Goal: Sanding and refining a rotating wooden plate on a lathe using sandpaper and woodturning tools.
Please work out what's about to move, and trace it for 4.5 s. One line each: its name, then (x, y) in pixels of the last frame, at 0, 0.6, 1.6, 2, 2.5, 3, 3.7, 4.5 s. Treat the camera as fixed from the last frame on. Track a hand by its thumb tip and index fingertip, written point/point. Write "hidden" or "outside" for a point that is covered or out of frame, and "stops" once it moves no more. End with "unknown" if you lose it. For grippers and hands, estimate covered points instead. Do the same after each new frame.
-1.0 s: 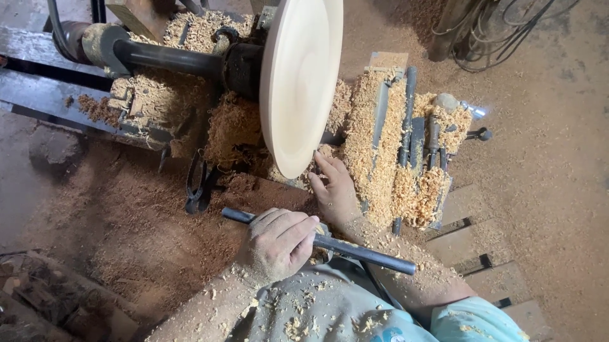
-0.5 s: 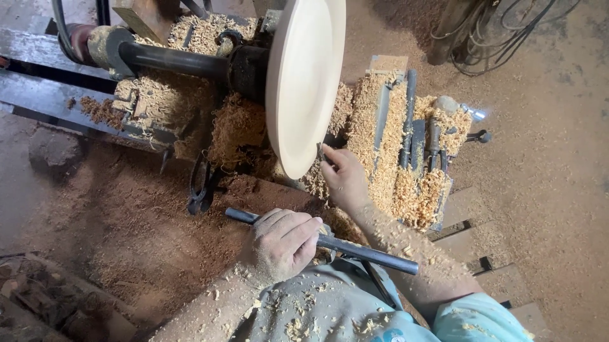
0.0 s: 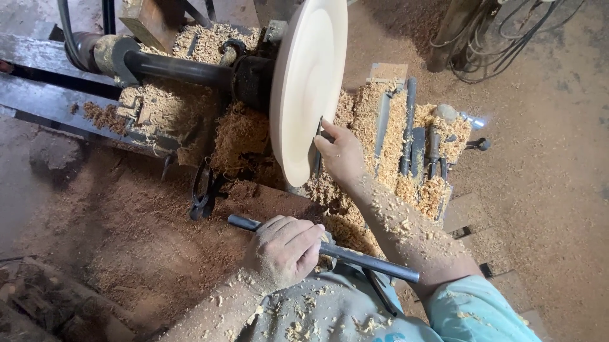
small piece of sandpaper: (320, 127) (319, 121) (312, 106) (309, 89) (310, 52) (315, 31) (326, 20) (326, 18)
left hand: (317, 237)/(325, 230) (315, 236)/(322, 230) (319, 240)/(325, 234) (321, 241)/(327, 235) (322, 243)/(329, 237) (323, 243)/(331, 236) (325, 242)/(334, 235) (325, 243)/(336, 236)
right hand: (320, 138)/(321, 121) (321, 132)/(318, 114) (309, 124)/(311, 103) (308, 88)/(319, 143) (313, 87)/(311, 52) (322, 65)/(317, 30) (332, 55)/(328, 20) (334, 51)/(329, 16)

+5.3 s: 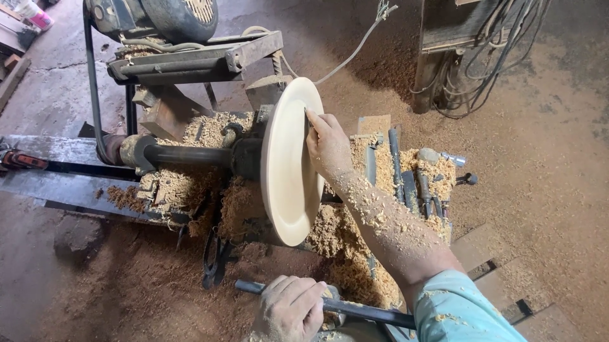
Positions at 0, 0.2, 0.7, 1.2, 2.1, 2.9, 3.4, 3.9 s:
small piece of sandpaper: (306, 111) (309, 115) (314, 147) (310, 171) (297, 220) (304, 220) hidden hidden
left hand: (317, 293)/(327, 284) (317, 293)/(326, 285) (316, 294)/(323, 286) (311, 295)/(319, 289) (302, 297)/(309, 294) (294, 306)/(292, 310) (287, 315)/(284, 326) outside
right hand: (317, 134)/(309, 110) (317, 136)/(311, 114) (317, 159)/(316, 142) (311, 183)/(307, 166) (298, 222)/(299, 221) (311, 232)/(300, 217) (313, 266)/(307, 245) (305, 309)/(294, 276)

